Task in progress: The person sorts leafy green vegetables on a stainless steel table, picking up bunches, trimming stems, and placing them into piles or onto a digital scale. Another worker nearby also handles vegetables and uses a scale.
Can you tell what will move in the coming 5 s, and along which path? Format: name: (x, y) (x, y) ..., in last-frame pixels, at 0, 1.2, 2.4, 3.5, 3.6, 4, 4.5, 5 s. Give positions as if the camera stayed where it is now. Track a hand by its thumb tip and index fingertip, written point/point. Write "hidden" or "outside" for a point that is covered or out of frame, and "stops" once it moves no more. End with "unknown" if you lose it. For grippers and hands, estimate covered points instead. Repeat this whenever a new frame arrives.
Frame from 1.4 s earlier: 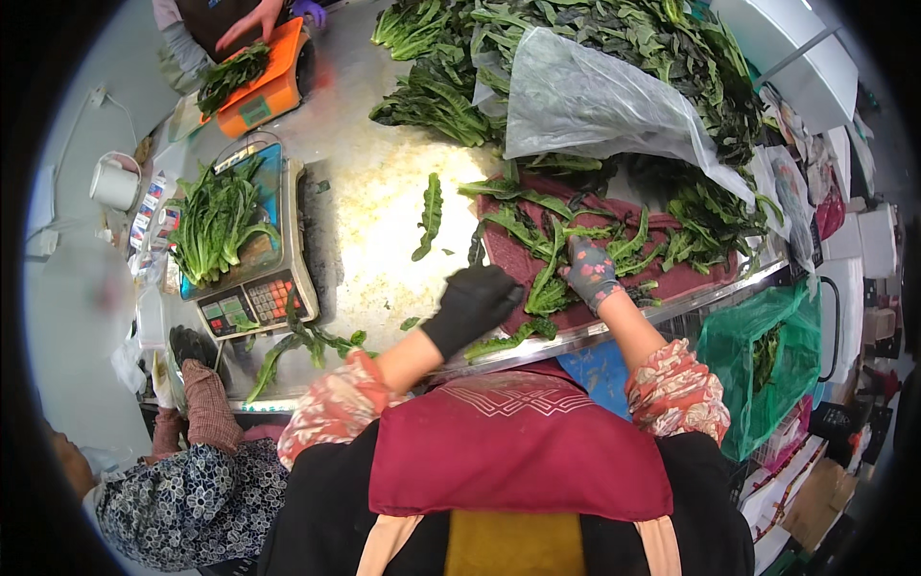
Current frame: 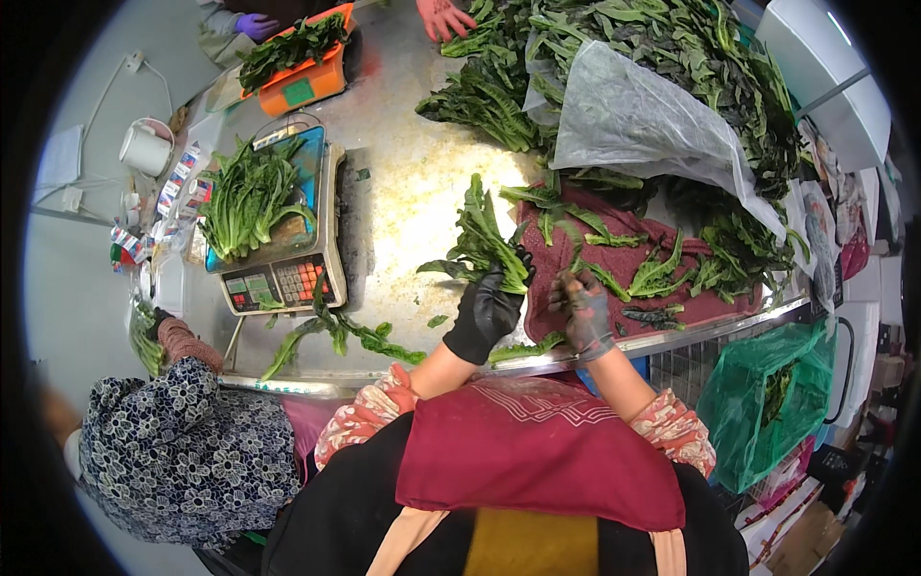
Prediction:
bunch of leafy greens: (482, 251) (488, 272) (489, 280) (466, 276) (467, 276) (467, 286) stops
long-leaf lettuce head: hidden hidden hidden (493, 255) (496, 254) (510, 261) (535, 237) (534, 221)
left hand: (498, 270)/(510, 250) (510, 287)/(531, 274) (513, 307)/(529, 286) (513, 330)/(508, 293) (515, 333)/(511, 297) (507, 340)/(514, 299) (498, 331)/(502, 298) (496, 325)/(502, 297)
right hand: (562, 280)/(558, 277) (635, 287)/(650, 288) (628, 200)/(639, 183) (552, 296)/(538, 293) (546, 301)/(534, 295) (549, 306)/(545, 293) (568, 261)/(571, 256) (584, 260)/(568, 237)

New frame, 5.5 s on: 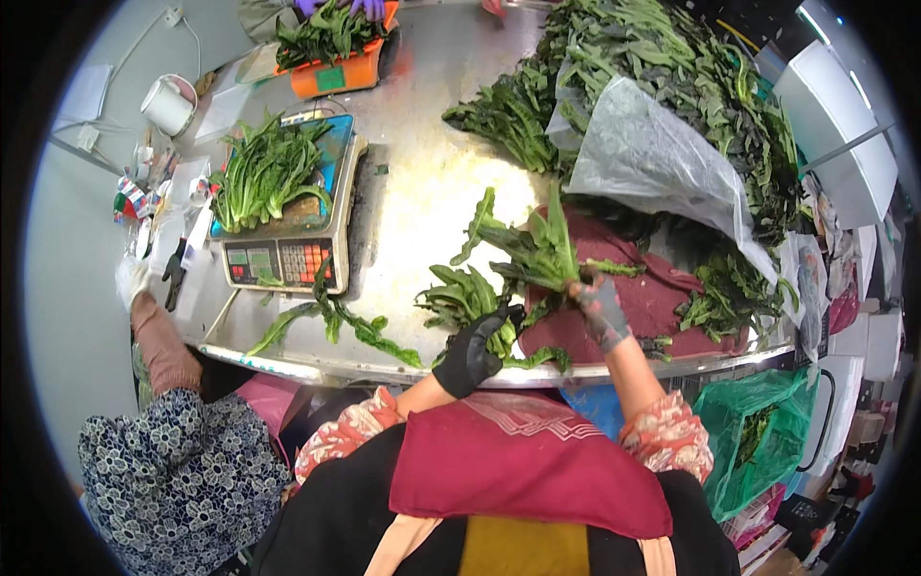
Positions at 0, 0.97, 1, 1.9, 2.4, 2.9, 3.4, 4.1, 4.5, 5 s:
bunch of leafy greens: (468, 300) (461, 296) (461, 296) (473, 285) (311, 138) (317, 167) (295, 156) (308, 169) stops
left hand: (499, 344)/(508, 315) (495, 342)/(499, 308) (497, 342)/(501, 310) (499, 349)/(500, 315) (323, 182)/(298, 165) (329, 201)/(302, 154) (297, 186)/(273, 144) (522, 334)/(526, 314) (517, 333)/(532, 317) (504, 332)/(513, 312)
right hand: (568, 288)/(570, 272) (548, 316)/(544, 293) (548, 314)/(547, 290) (515, 347)/(517, 318) (533, 330)/(521, 320) (533, 344)/(524, 332) (641, 227)/(648, 225) (562, 299)/(560, 283) (544, 315)/(528, 317) (530, 334)/(518, 332)

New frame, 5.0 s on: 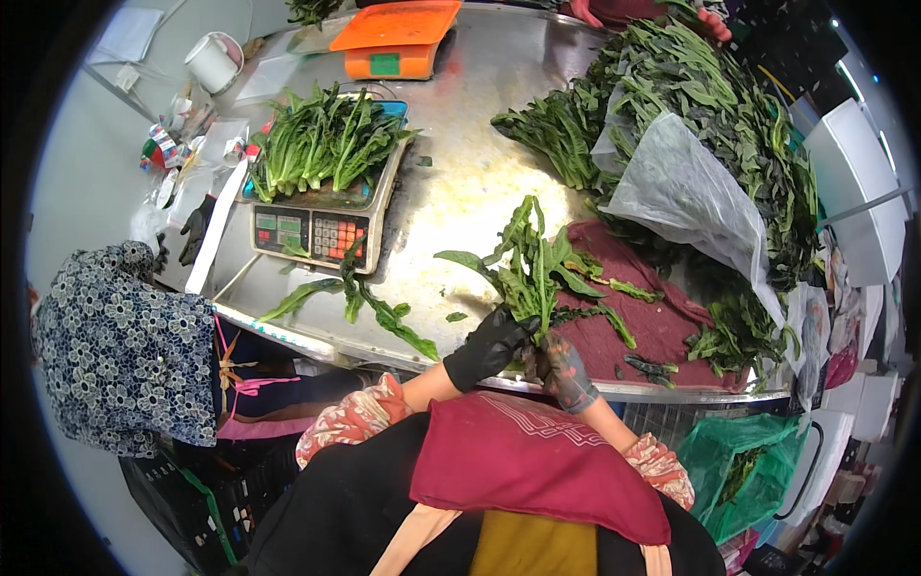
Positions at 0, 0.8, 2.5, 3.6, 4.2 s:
long-leaf lettuce head: (528, 271) (498, 271) hidden hidden hidden
broad bunch of lettuce: hidden hidden (530, 152) (503, 274) (488, 275)
left hand: (525, 334)/(537, 316) (516, 333)/(530, 316) (516, 163)/(530, 157) (486, 309)/(503, 297) (506, 345)/(516, 314)
right hand: (549, 341)/(535, 338) (554, 324)/(546, 318) (581, 363)/(573, 356) (540, 313)/(532, 299) (520, 332)/(529, 300)

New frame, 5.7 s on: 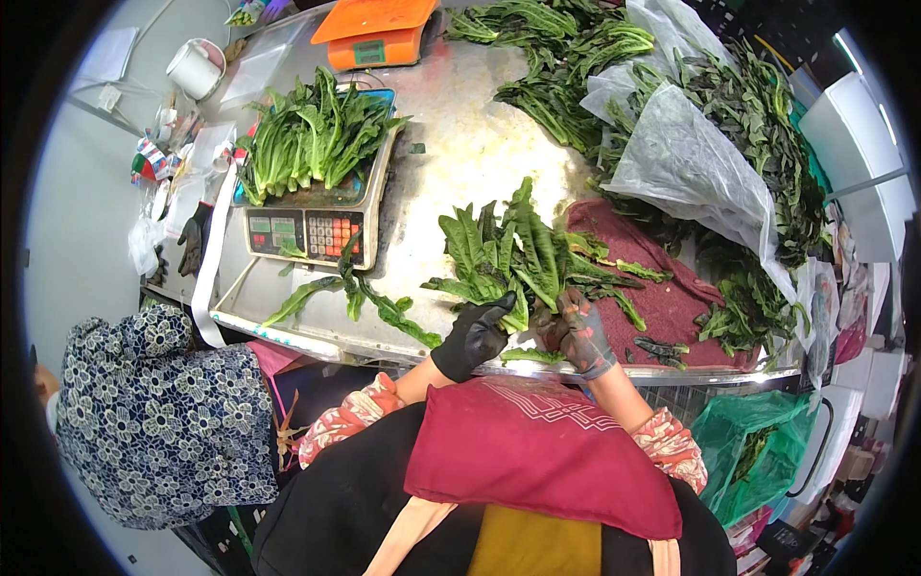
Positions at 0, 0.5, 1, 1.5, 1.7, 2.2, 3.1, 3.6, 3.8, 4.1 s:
broad bunch of lettuce: (507, 256) (503, 253) (522, 257) (522, 250) (549, 249) (494, 262) (517, 241) (527, 222) (529, 205) (515, 203)
left hand: (507, 331)/(512, 297) (512, 326)/(527, 302) (503, 309)/(512, 282) (511, 324)/(521, 297) (499, 303)/(517, 283) (495, 302)/(511, 284) (514, 306)/(522, 284) (528, 283)/(507, 241) (525, 275)/(492, 227) (512, 266)/(468, 219)
right hand: (564, 300)/(549, 290) (538, 318)/(543, 286) (550, 312)/(543, 291) (574, 317)/(550, 293) (571, 303)/(550, 288) (550, 315)/(542, 299) (554, 303)/(544, 290) (576, 276)/(563, 268) (587, 267)/(572, 259) (590, 255)/(572, 246)

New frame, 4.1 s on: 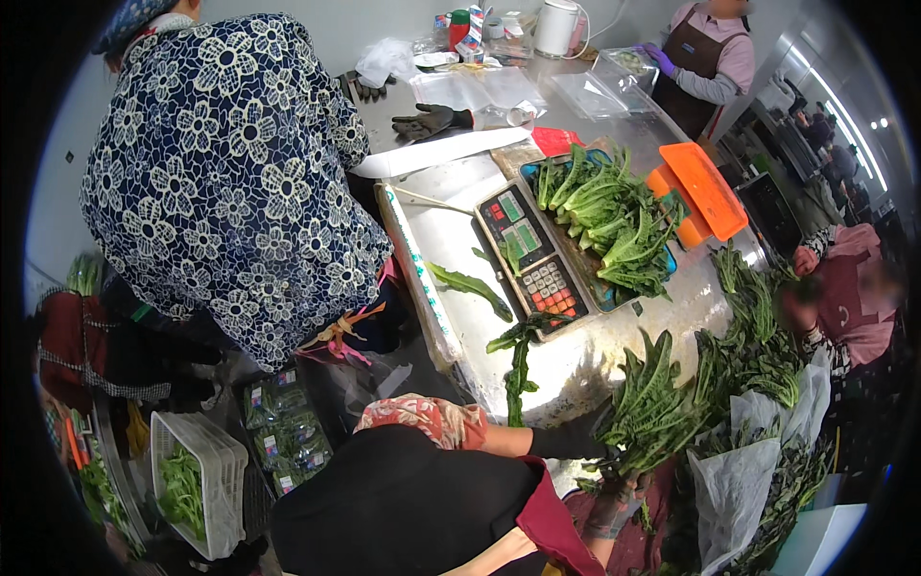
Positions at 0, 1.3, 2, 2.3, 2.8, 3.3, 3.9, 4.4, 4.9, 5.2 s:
broad bunch of lettuce: (648, 410) (631, 418) (649, 441) (641, 452) (631, 449) (634, 442) (637, 447) (631, 446) (627, 423) (633, 353)
slender lettuce head: hidden hidden (637, 408) (651, 319) (623, 211) (623, 211) (623, 211) (623, 211) hidden hidden
left hand: (616, 449)/(625, 395) (603, 445)/(610, 410) (602, 435)/(623, 412) (612, 368)/(622, 335) (634, 351)/(644, 325) (582, 484)/(616, 452) (591, 432)/(610, 406) (606, 431)/(626, 404) (584, 468)/(605, 436) (604, 400)/(613, 377)
right hand: (638, 477)/(634, 461) (611, 470)/(615, 454) (623, 481)/(627, 460) (631, 485)/(629, 466) (610, 487)/(612, 467) (614, 484)/(606, 466) (614, 485)/(611, 475) (609, 487)/(603, 474) (569, 466)/(597, 451) (578, 467)/(601, 448)

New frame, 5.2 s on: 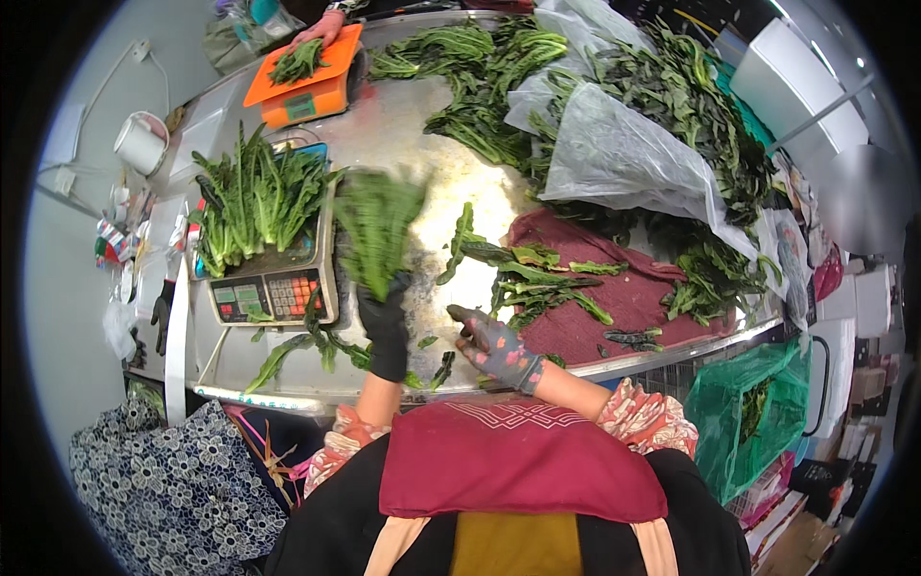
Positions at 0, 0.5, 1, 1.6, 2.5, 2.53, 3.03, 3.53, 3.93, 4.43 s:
broad bunch of lettuce: (378, 230) (400, 238) (391, 245) stops
handful of loose leaves: (535, 281) (515, 271) (508, 283) (446, 283) (416, 336) (412, 332) (462, 315) (447, 347) (420, 357) (461, 326)
long ragged leaf: (340, 346) (340, 346) (340, 346) (340, 346) (340, 346) (340, 346) (369, 363) (353, 365) (353, 354) hidden
left hand: (406, 284)/(388, 264) (403, 281)/(370, 251) (532, 373)/(546, 349) (531, 370)/(541, 354) (297, 361)/(280, 354) (294, 361)/(284, 357) (363, 353)/(341, 348) (343, 355)/(333, 354) (371, 359)/(368, 360) (468, 341)/(461, 318)
right hand: (466, 340)/(456, 307) (536, 291)/(540, 236) (543, 292)/(535, 265) (483, 275)/(463, 252) (448, 338)/(429, 323) (443, 340)/(421, 324) (485, 334)/(472, 318) (486, 357)/(477, 339) (451, 359)/(441, 343) (471, 336)/(455, 325)

